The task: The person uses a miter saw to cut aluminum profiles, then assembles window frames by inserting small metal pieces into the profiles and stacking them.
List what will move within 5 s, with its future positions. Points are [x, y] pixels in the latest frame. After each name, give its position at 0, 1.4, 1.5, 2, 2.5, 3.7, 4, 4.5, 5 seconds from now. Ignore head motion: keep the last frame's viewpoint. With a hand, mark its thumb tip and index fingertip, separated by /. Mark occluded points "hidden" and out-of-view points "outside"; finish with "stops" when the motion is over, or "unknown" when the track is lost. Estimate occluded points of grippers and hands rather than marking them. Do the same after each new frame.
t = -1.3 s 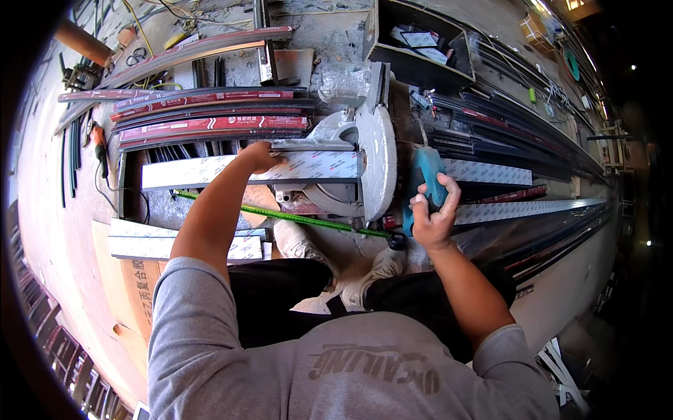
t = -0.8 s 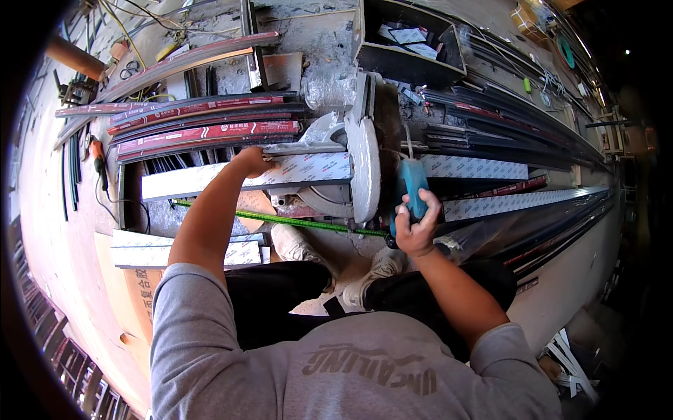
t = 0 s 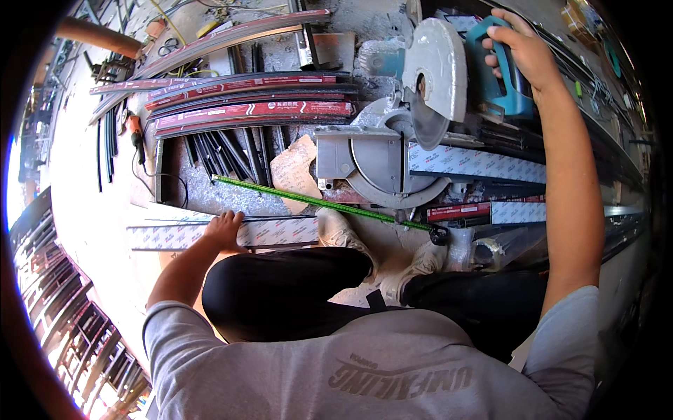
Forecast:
miter saw with teal handle: [454, 82] [448, 56] stops
white film-covered aluminum profile: [223, 233] [248, 210] [248, 210] [274, 198] [389, 159] [384, 157] [383, 156] [381, 156] [332, 157]
white film-covered aluminum profile: [494, 168] [493, 166] [480, 165] [415, 157] [415, 157] [518, 164] [517, 164] [516, 165] [478, 161]
left hand: [246, 253]/[240, 214] [247, 231]/[247, 184] [245, 234]/[247, 187] [279, 222]/[289, 171] [275, 184]/[287, 135] [264, 164]/[252, 162] [265, 164]/[254, 161] [269, 163]/[257, 158] [210, 165]/[212, 166]
right hand: [490, 31]/[490, 13] [498, 164]/[495, 166] [489, 164]/[486, 166] [382, 196]/[373, 199] [484, 171]/[484, 171] [478, 171]/[489, 168] [477, 170]/[489, 167] [478, 171]/[490, 168] [432, 166]/[448, 164]

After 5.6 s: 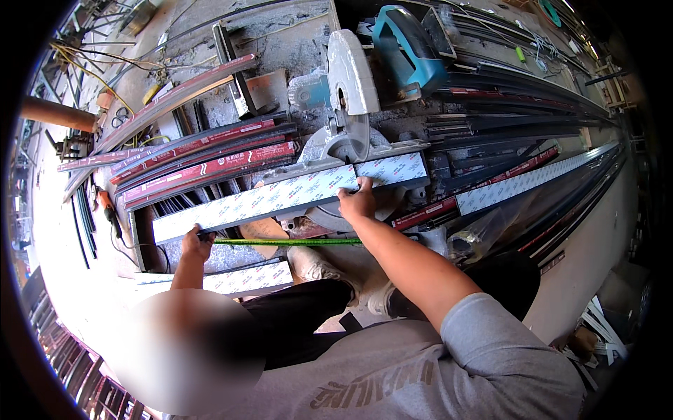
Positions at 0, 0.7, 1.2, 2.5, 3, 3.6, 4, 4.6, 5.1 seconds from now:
miter saw with teal handle: [367, 73] [367, 73] [367, 73] [385, 163] [386, 169] [383, 174] [379, 177] [368, 78] [366, 73]
left hand: [196, 225]/[200, 224] [271, 197]/[252, 182] [282, 197]/[270, 185] [285, 195]/[269, 183] [287, 195]/[269, 184] [287, 192]/[262, 179] stops
right hand: [339, 189]/[357, 182] [336, 191]/[356, 182] [429, 136]/[428, 141] [423, 191]/[436, 160] [421, 203]/[434, 176] [417, 206]/[431, 183] [408, 211]/[424, 189] [395, 34]/[401, 11] [405, 180]/[417, 167]

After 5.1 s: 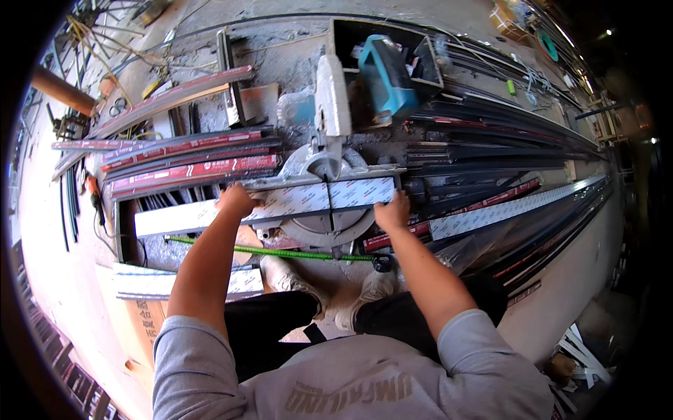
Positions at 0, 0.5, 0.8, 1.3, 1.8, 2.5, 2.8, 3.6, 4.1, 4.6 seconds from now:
white film-covered aluminum profile: [231, 210] [230, 210] [230, 207] [189, 250] [168, 314] hidden hidden hidden hidden hidden
short white aluminum profile piece: [362, 193] [439, 161] [442, 53] [431, 66] stops
bundle of white aluminum profiles: [168, 281] [168, 281] [168, 281] [168, 281] [168, 281] [151, 302] [149, 302] [162, 331] stops
left hand: [263, 205]/[240, 190] [262, 208]/[241, 192] [259, 207]/[242, 193] [228, 249]/[210, 235] [221, 315]/[207, 302] [225, 291]/[214, 266] [223, 298]/[213, 270] [220, 311]/[217, 293] [223, 308]/[215, 292] [226, 308]/[216, 295]
right hand: [381, 201]/[394, 190] [470, 147]/[468, 148] [498, 86]/[498, 86] [492, 215]/[490, 220] [492, 227]/[491, 229] [494, 232]/[494, 233] [492, 232]/[493, 234] [490, 224]/[489, 225] stops

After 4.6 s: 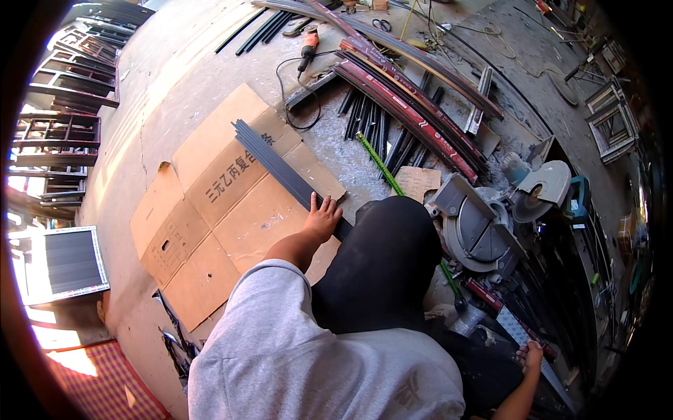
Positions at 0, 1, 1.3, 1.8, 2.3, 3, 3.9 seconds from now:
bundle of white aluminum profiles: [292, 180] [291, 179] [291, 178] [291, 179] [290, 179] [289, 177] [283, 42]
left hand: [332, 224]/[338, 208] [335, 220]/[338, 206] [335, 221]/[338, 206] [333, 221]/[338, 207] [332, 220]/[337, 207] [332, 219]/[336, 207] [278, 82]/[256, 68]

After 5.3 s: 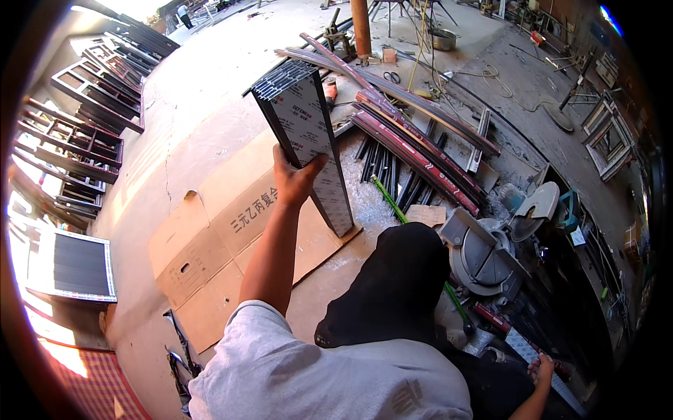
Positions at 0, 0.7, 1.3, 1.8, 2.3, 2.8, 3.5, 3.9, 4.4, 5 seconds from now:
bundle of white aluminum profiles: [309, 147] [362, 122] [472, 105] [600, 43] hidden hidden hidden hidden hidden hidden
left hand: [324, 156]/[297, 143] [363, 142]/[353, 112] [480, 78]/[472, 51] [609, 50]/[587, 24] unknown
right hand: [542, 353]/[539, 353] [520, 378]/[517, 377] [447, 416]/[442, 415] outside outside [184, 418]/[180, 401] outside outside unknown

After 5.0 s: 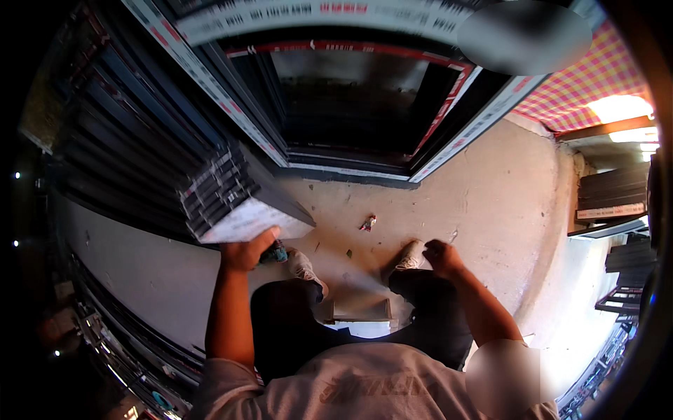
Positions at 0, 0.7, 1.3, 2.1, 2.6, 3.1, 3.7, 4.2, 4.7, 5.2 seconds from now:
bundle of white aluminum profiles: [247, 205] [268, 213] [251, 156] [253, 149] [249, 167] [250, 163] [197, 209] [198, 218] [172, 247] [172, 247]
thin bundle of white aluminum profiles: hidden hidden hidden hidden hidden hidden hidden hidden [236, 255] [351, 308]
left hand: [273, 233]/[272, 218] [276, 215]/[269, 193] [231, 128]/[237, 108] [236, 122]/[230, 103] [233, 114]/[206, 89] [232, 116]/[228, 101] [154, 184]/[148, 181] [155, 190]/[129, 192] [228, 247]/[210, 237] [358, 285]/[359, 276]
right hand: [424, 252]/[427, 245] [408, 256]/[409, 244] [413, 253]/[417, 240] [409, 241]/[414, 230] [406, 239]/[411, 227] [405, 240]/[410, 228] [417, 233]/[419, 225] [417, 234]/[419, 226] [410, 240]/[413, 229] [361, 302]/[354, 295]

